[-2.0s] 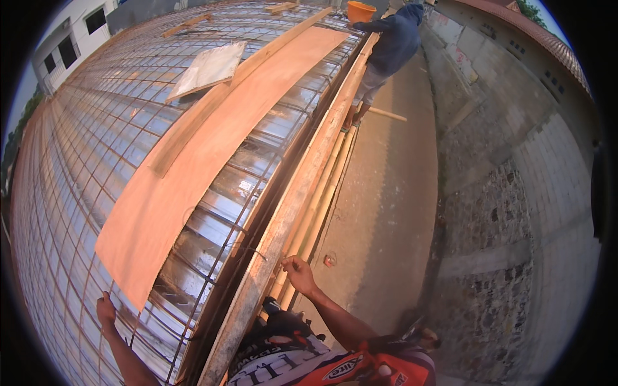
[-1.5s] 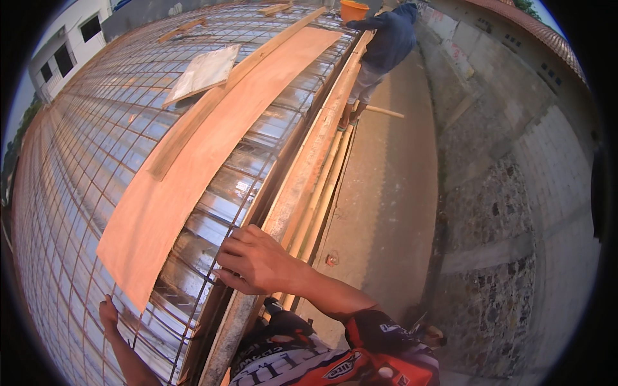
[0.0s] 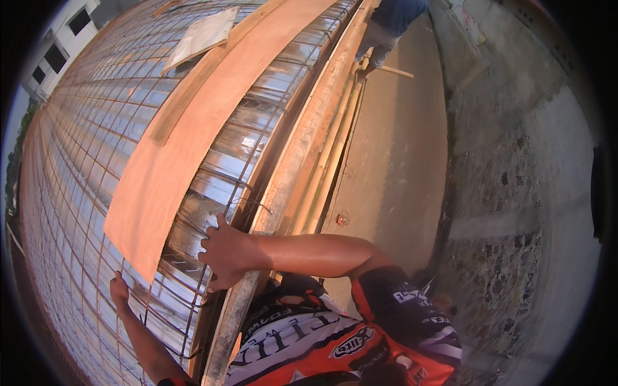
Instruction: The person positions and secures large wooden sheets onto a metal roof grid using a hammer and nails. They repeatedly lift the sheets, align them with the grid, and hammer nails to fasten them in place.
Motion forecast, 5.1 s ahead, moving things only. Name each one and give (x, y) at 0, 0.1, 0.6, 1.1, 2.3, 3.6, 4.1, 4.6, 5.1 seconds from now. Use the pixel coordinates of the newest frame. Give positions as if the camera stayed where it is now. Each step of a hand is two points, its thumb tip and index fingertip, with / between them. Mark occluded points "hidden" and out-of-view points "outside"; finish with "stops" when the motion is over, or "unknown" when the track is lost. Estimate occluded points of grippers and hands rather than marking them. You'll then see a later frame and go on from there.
right hand: (216, 287)/(209, 256) (217, 288)/(211, 255) (218, 283)/(213, 250) (222, 283)/(219, 251) (219, 282)/(219, 254) (221, 279)/(215, 254) stops

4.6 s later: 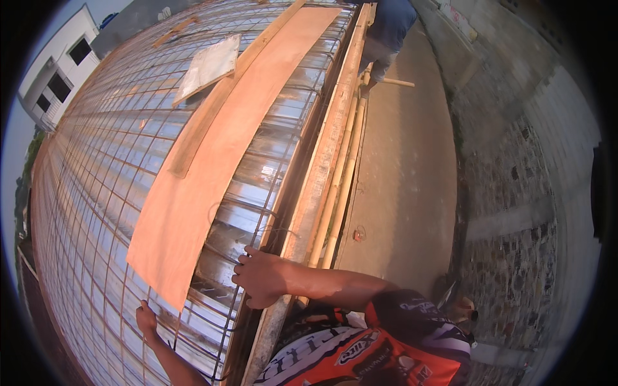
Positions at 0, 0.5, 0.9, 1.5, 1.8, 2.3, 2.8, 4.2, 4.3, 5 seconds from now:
right hand: (254, 299)/(247, 281) (255, 299)/(249, 281) (255, 299)/(249, 281) (256, 297)/(248, 281) (255, 298)/(248, 282) (254, 298)/(247, 281) (256, 298)/(249, 280) (251, 300)/(244, 280) (249, 300)/(242, 281) (317, 254)/(315, 257)

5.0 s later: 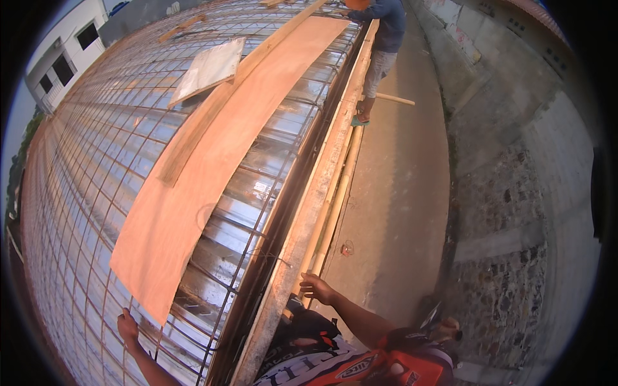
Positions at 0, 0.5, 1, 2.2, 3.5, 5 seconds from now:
left hand: (123, 307)/(126, 317) (120, 307)/(122, 316) (117, 306)/(120, 317) (115, 300)/(122, 310) (112, 300)/(121, 305) (110, 301)/(117, 308)
right hand: (304, 274)/(302, 276) (274, 305)/(270, 300) (273, 304)/(269, 298) (297, 287)/(292, 285) (333, 141)/(346, 134) (305, 249)/(301, 249)

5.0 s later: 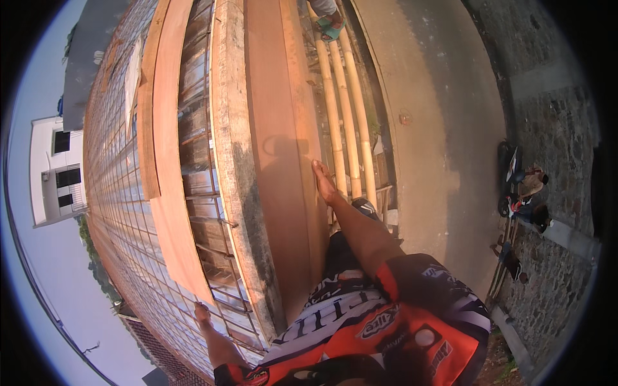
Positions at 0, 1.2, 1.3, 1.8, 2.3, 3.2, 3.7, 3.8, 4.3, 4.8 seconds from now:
right hand: (315, 160)/(318, 159) (305, 174)/(306, 169) (306, 173)/(312, 168) (307, 180)/(309, 171) (303, 196)/(310, 188) (303, 193)/(311, 187) (308, 193)/(312, 187) (309, 190)/(314, 184) (188, 202)/(185, 186) (228, 218)/(232, 187)

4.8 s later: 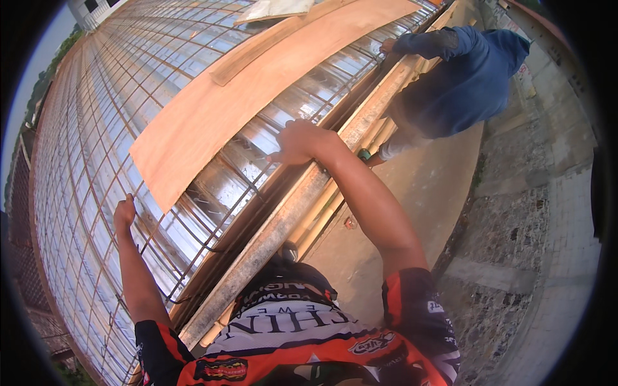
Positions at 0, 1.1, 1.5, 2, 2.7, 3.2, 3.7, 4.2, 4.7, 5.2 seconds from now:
left hand: (129, 194)/(128, 206) (132, 191)/(129, 201) (132, 191)/(129, 202) (131, 192)/(130, 203) (132, 193)/(130, 204) (131, 193)/(129, 205) (128, 197)/(129, 212) (121, 204)/(124, 221) (117, 206)/(121, 221) (117, 207)/(122, 220)
right hand: (272, 162)/(289, 148) (269, 154)/(290, 143) (270, 154)/(289, 143) (271, 154)/(290, 145) (272, 157)/(290, 146) (273, 136)/(287, 132) (335, 207)/(326, 212) (301, 222)/(282, 222) (302, 224)/(285, 225) (302, 227)/(285, 227)

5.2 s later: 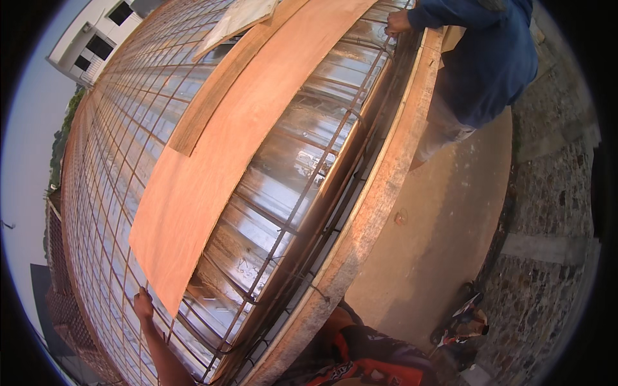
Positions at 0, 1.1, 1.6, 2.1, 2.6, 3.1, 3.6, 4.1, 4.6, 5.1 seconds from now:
left hand: (140, 287)/(149, 296) (142, 285)/(150, 296) (145, 280)/(152, 289) (145, 278)/(151, 287) (147, 278)/(152, 285) (152, 279)/(158, 290) (156, 275)/(157, 283) (153, 273)/(153, 281) (154, 278)/(155, 292) (154, 280)/(153, 293)
right hand: (342, 270)/(323, 271) (341, 271)/(323, 272) (331, 272)/(311, 270) (334, 276)/(313, 273) (336, 274)/(316, 265) (343, 264)/(328, 261) (328, 275)/(321, 284) (375, 261)/(370, 256) (464, 347)/(486, 338) unknown

